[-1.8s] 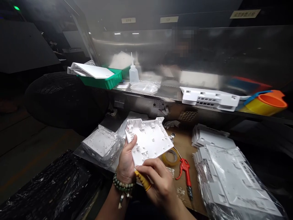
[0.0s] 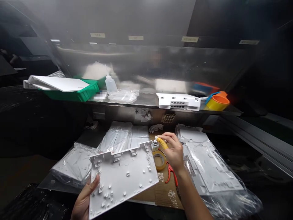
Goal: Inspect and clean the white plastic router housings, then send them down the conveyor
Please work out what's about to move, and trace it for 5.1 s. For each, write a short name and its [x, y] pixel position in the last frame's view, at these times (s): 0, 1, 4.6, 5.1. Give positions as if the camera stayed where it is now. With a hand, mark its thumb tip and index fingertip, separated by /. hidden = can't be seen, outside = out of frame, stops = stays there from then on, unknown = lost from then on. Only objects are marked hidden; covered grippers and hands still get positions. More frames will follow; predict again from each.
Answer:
white plastic router housing: [124, 177] [127, 165] [138, 189] [175, 172]
small white cleaning wipe: [156, 138] [141, 151] [158, 161] hidden
left hand: [95, 175]/[101, 158] [130, 170]/[127, 156] [123, 181]/[127, 177] [140, 152]/[140, 150]
right hand: [159, 139]/[156, 137] [145, 155]/[142, 153] [159, 176]/[155, 174] [199, 183]/[191, 175]

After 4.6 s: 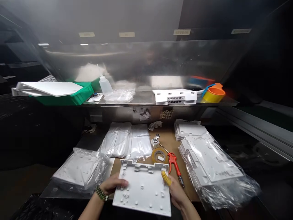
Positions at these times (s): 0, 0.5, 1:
white plastic router housing: [143, 188] [178, 168] [170, 166]
left hand: [127, 181]/[131, 177] [142, 152]/[142, 149] unknown
right hand: [163, 173]/[158, 172] [203, 176]/[194, 169] [181, 172]/[181, 169]

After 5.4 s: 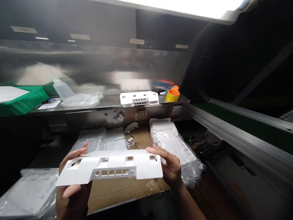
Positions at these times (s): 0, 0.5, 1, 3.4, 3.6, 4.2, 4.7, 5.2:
white plastic router housing: [111, 167] [89, 179] [96, 175] hidden [71, 174] [79, 172] [73, 169] [87, 171]
small white cleaning wipe: hidden hidden hidden [94, 163] [92, 163] [98, 165] [108, 156] [128, 144]
right hand: [154, 160]/[151, 152] [135, 164]/[131, 156] [139, 164]/[136, 156] [99, 164]/[93, 163] [97, 166]/[91, 165] [103, 171]/[97, 162] [109, 164]/[109, 154] [125, 148]/[127, 143]

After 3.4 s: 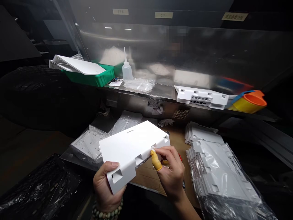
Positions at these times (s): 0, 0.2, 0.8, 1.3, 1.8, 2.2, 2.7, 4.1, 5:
white plastic router housing: hidden [134, 149] [136, 150] [133, 145] [142, 151] [145, 154] [147, 151] [144, 143] [138, 145]
small white cleaning wipe: [153, 149] [153, 149] [156, 153] [166, 149] [180, 142] [182, 142] [193, 142] [132, 172] [182, 148]
right hand: [156, 152]/[154, 150] [156, 153]/[153, 150] [160, 161]/[157, 150] [166, 157]/[167, 147] [178, 146]/[177, 140] [182, 148]/[179, 142] [193, 149]/[195, 140] [139, 175]/[134, 172] [185, 155]/[182, 148]

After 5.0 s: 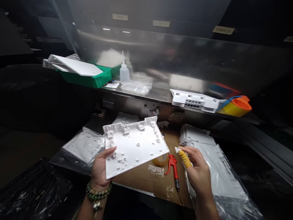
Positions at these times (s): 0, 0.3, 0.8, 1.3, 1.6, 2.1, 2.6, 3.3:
white plastic router housing: [135, 147] [130, 151] [128, 162] [135, 169] [137, 170] [135, 169] [141, 159] [136, 157]
small white cleaning wipe: [177, 149] [171, 153] [171, 136] [166, 135] [173, 136] [172, 139] [155, 147] [160, 146]
left hand: [118, 149]/[123, 141] [114, 155]/[116, 141] [110, 167]/[110, 149] [117, 175]/[113, 152] [119, 175]/[119, 153] [126, 170]/[117, 148] [144, 166]/[141, 147] [138, 166]/[137, 148]
right hand: [180, 155]/[178, 149] [176, 157]/[170, 153] [177, 142]/[174, 137] [173, 141]/[169, 137] [178, 141]/[176, 138] [175, 143]/[172, 140] [158, 153]/[155, 151] [160, 149]/[158, 149]

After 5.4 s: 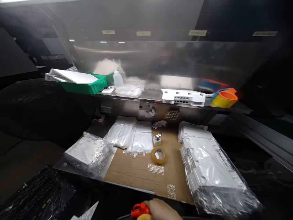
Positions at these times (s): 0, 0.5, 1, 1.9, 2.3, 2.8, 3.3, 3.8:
white plastic router housing: hidden hidden [138, 179] [176, 172] [149, 149] [148, 148] [149, 151] [155, 154]
red air blow gun: [140, 210] [178, 170] [172, 162] [172, 162] [172, 162] [172, 162] [172, 162] hidden
clear plastic bag: [142, 137] [142, 137] [142, 137] [142, 136] [142, 138] [142, 139] [144, 137] [149, 136]
right hand: outside/[144, 217] [175, 168]/[177, 168] [163, 171]/[158, 172] [194, 185]/[193, 182] [151, 155]/[152, 152] [151, 155]/[152, 151] [152, 159]/[153, 153] [163, 155]/[166, 153]

